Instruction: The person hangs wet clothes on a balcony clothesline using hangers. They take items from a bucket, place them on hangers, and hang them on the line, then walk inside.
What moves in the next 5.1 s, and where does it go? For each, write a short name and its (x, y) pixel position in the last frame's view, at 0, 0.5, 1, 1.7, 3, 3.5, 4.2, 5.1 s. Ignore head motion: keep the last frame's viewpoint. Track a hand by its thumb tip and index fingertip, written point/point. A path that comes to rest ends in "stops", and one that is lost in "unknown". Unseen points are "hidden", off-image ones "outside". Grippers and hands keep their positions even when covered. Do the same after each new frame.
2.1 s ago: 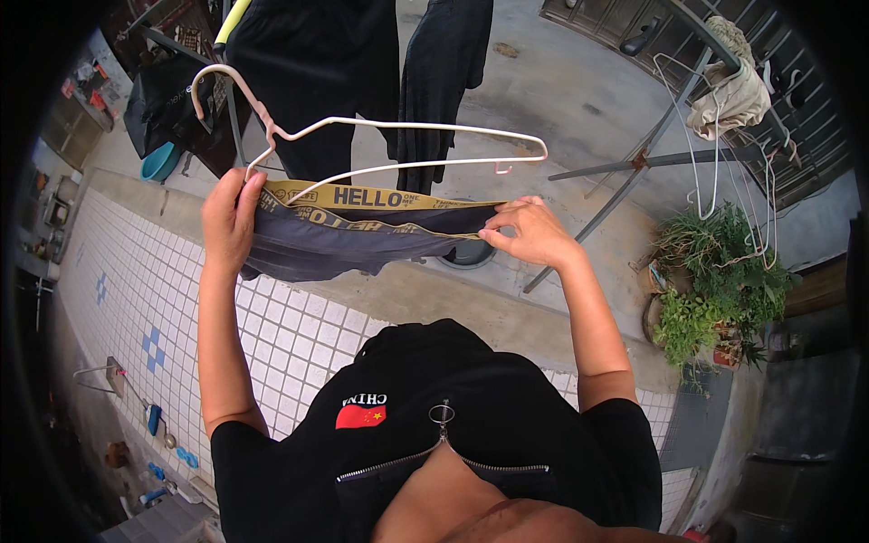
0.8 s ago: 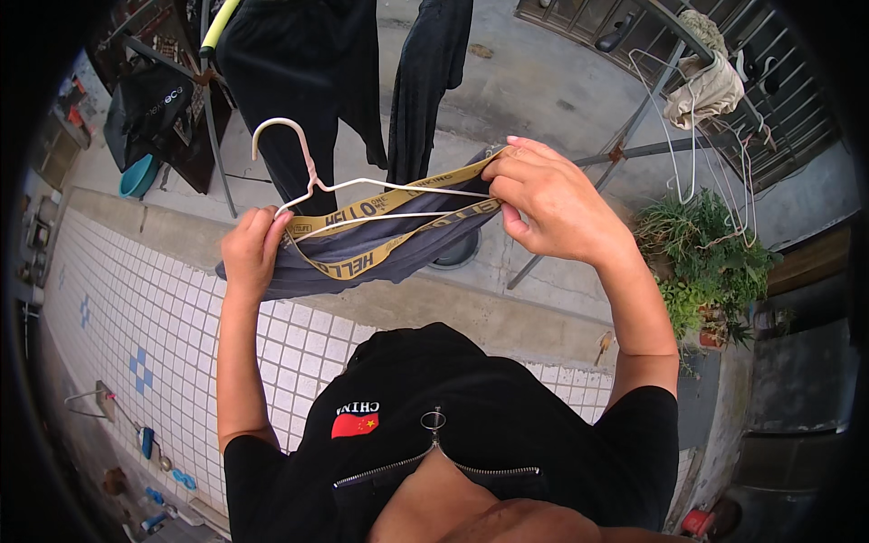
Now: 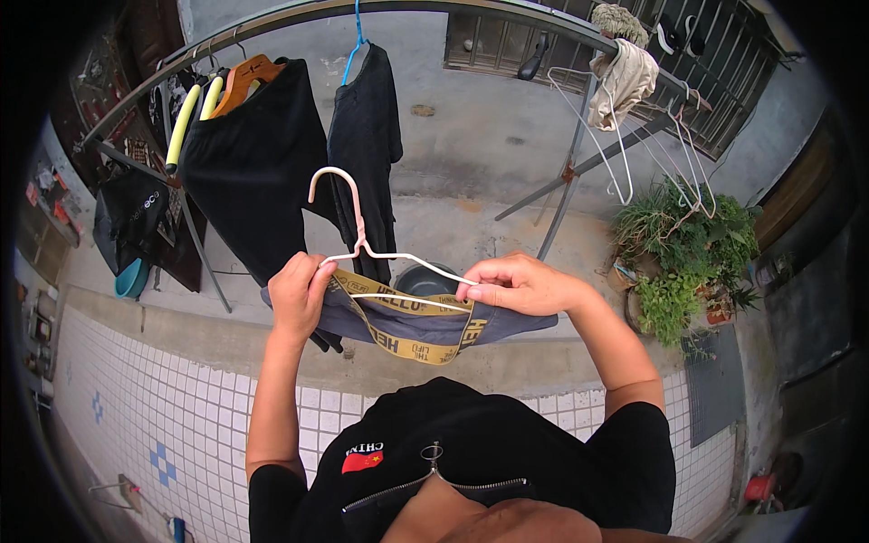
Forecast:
gray underwear with yellow waistband: (414, 320) (525, 228) (480, 148) (393, 168) stops
pale pink wire hanger: (380, 269) (511, 123) (486, 68) (398, 80) stops
long black sock with white logo: hidden (414, 306) (414, 306) (414, 306) (414, 310) (419, 314) (350, 371) (227, 400)
left hand: (333, 262)/(327, 262) (367, 292)/(346, 266) (364, 366)/(346, 348) (366, 415)/(352, 402) (410, 458)/(402, 449) (404, 459)/(401, 456) (331, 358)/(335, 354) (176, 400)/(184, 388)
right hand: (473, 295)/(468, 299) (570, 170)/(562, 178) (493, 91)/(495, 101) (421, 271)/(409, 262) (407, 314)/(421, 302) (421, 310)/(424, 312) (362, 378)/(357, 359) (211, 323)/(216, 328)

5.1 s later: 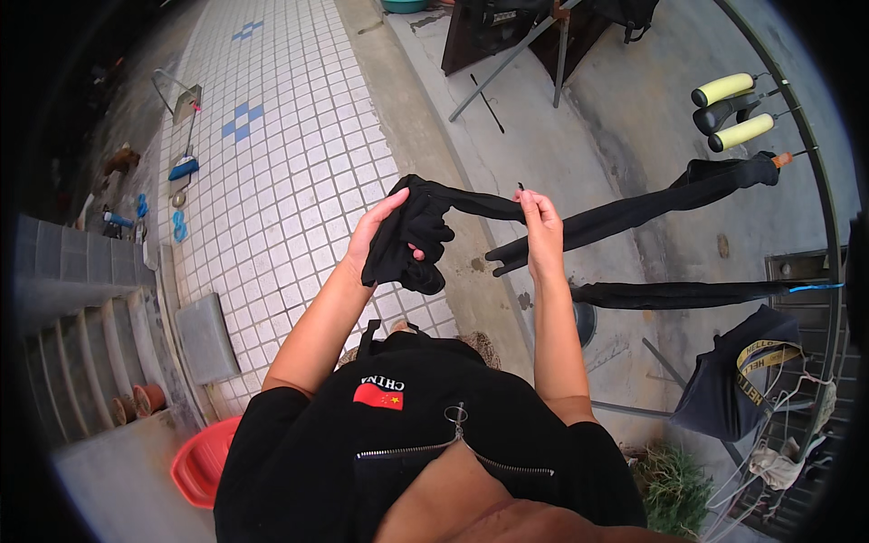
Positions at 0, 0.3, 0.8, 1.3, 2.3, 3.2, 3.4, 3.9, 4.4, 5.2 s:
long black sock with white logo: (421, 228) (415, 195) (493, 83) (556, 12) outside outside outside outside (714, 9) (749, 58)
left hand: (402, 190)/(432, 200) (405, 148)/(443, 158) (453, 64)/(474, 80) (496, 13)/(504, 29) outside outside/(593, 4) (612, 1)/(611, 6) outside outside (719, 10)/(717, 12)
right hand: (526, 194)/(517, 196) (447, 208)/(430, 178) (537, 78)/(532, 66) outside unknown

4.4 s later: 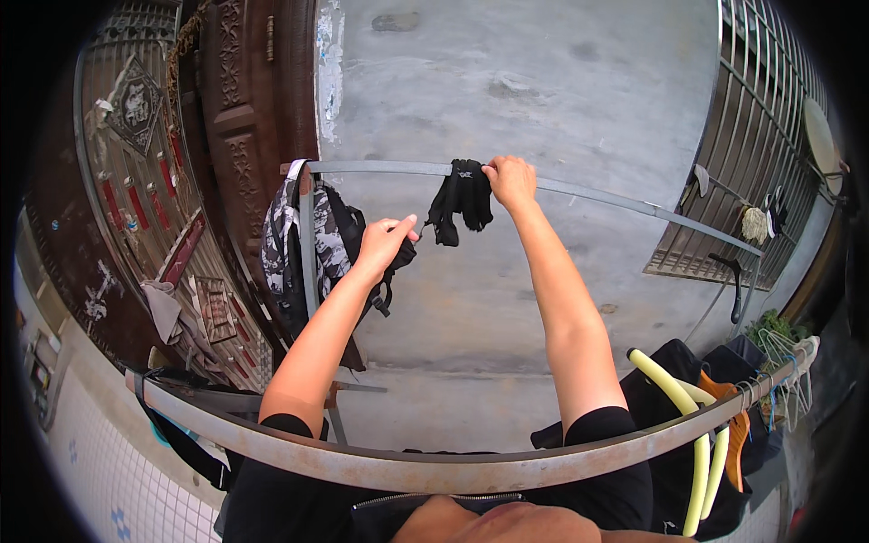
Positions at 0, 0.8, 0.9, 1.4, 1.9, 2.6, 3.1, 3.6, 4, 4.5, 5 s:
long black sock with white logo: (463, 194) (547, 208) (548, 214) (555, 206) (555, 206) (540, 220) (548, 209) (562, 210) stops
black sock with white lettering: (401, 254) (461, 209) (459, 211) (459, 203) (423, 191) (410, 190) (371, 193) stops
black sock with white lettering: hidden hidden hidden hidden hidden (382, 215) (443, 234) (484, 209) (460, 194) (456, 195) (457, 206)
plain black sock: hidden hidden hidden hidden hidden hidden hidden (455, 228) (444, 220) (426, 219) (407, 217)
left hand: (412, 220)/(411, 238) (463, 181)/(455, 181) (464, 181)/(458, 183) (451, 168)/(454, 171) (403, 161)/(397, 163) (386, 175)/(388, 172) (458, 199)/(460, 202) (471, 176)/(471, 179) (448, 159)/(448, 162) (438, 164)/(432, 168) (416, 171)/(417, 156)
right hand: (485, 167)/(494, 167) (576, 173)/(575, 169) (581, 175)/(581, 174) (468, 167)/(467, 175) (436, 172)/(447, 165) (544, 183)/(549, 185) (517, 180)/(524, 182) (502, 180)/(505, 178) (495, 161)/(499, 160) (486, 164)/(487, 166) (456, 172)/(459, 164)

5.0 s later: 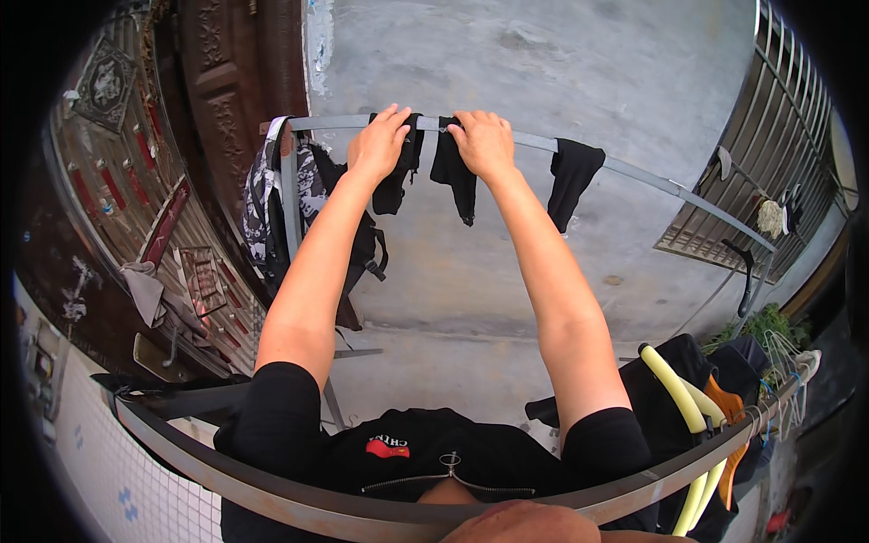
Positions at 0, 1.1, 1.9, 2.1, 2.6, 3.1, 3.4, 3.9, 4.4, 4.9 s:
black sock with white lettering: (454, 166) (411, 152) stops
plain black sock: (395, 176) (426, 172) (430, 230) (437, 249) (527, 224) (558, 124) (512, 163) (506, 153) (481, 135) (470, 156)
left hand: (406, 124)/(408, 107) (388, 154)/(393, 165) (459, 178)/(455, 190) (469, 215)/(465, 215) (490, 235)/(493, 222) (444, 250)/(447, 250) (409, 266)/(413, 269) (393, 291)/(397, 296) (382, 306)/(385, 311) (406, 344)/(407, 344)
right hand: (453, 126)/(458, 118) (454, 167)/(454, 148) (485, 233)/(474, 227) (466, 238)/(448, 250) (525, 226)/(522, 221) (527, 120)/(547, 120) (499, 152)/(522, 127) (515, 143)/(534, 122) (442, 136)/(460, 113) (426, 220)/(446, 197)

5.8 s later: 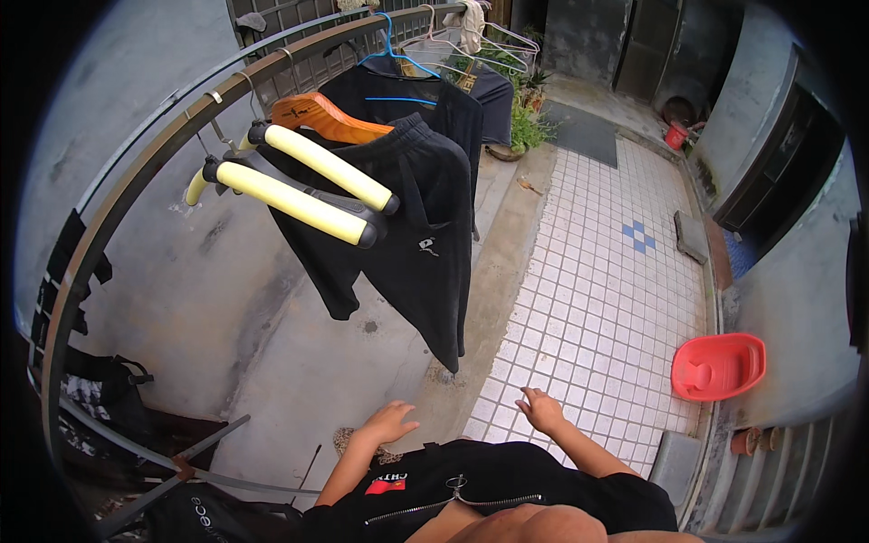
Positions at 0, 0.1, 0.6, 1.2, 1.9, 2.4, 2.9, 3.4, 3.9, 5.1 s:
beige cloth: (470, 23) (470, 23) (470, 23) (470, 23) (457, 23) (519, 8) (536, 153) (510, 186) (504, 222) (511, 433)
white wire hanger: hidden hidden (480, 53) (480, 53) (480, 53) (480, 53) (480, 53) (467, 50) (491, 39) (616, 54)
left hand: (414, 424)/(409, 407) (441, 417)/(434, 399) (497, 371)/(493, 354) (491, 291)/(480, 285) (494, 259)/(483, 261) (492, 243)/(482, 245) (543, 165)/(533, 164) (518, 188)/(517, 189) (516, 215)/(516, 216) (508, 404)/(513, 410)
right hand: (517, 405)/(523, 392) (579, 415)/(589, 413) (556, 325)/(560, 319) (555, 115)/(558, 104) (466, 6)/(466, 7) outside (548, 139)/(531, 140) (476, 51)/(470, 48) (494, 44)/(493, 48) (442, 252)/(384, 224)

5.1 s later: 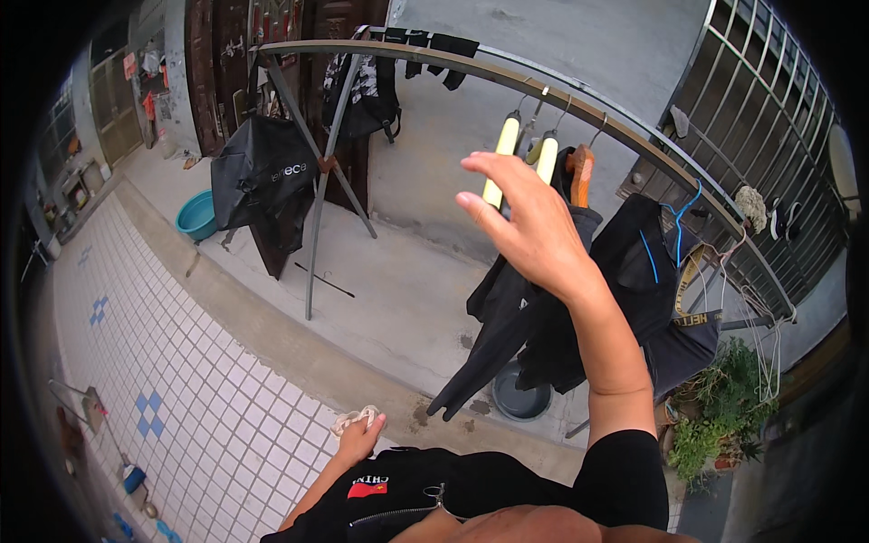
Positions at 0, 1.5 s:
beige cloth: (356, 421) (170, 372)
left hand: (385, 416)/(378, 429) (176, 381)/(178, 390)
right hand: (470, 201)/(477, 165) (251, 312)/(258, 308)

